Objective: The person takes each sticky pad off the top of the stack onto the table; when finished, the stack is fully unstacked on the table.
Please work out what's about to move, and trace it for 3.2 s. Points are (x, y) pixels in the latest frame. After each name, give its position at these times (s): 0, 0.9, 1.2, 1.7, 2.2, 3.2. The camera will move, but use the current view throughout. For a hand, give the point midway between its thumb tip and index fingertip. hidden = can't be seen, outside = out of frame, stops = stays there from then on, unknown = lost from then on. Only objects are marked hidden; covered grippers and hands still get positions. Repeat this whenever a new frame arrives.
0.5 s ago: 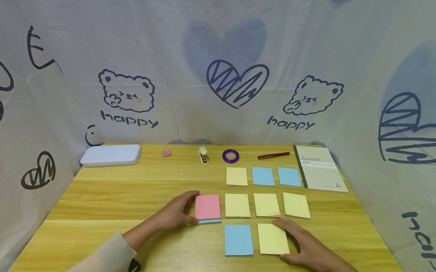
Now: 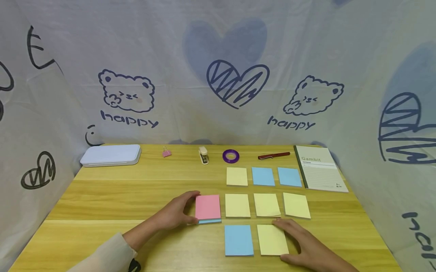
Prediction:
pink sticky pad: (208, 207) (208, 207) (208, 207) (208, 207) (209, 207) (273, 227)
right hand: (270, 232) (232, 202) (215, 201) (211, 203) (212, 202) (271, 220)

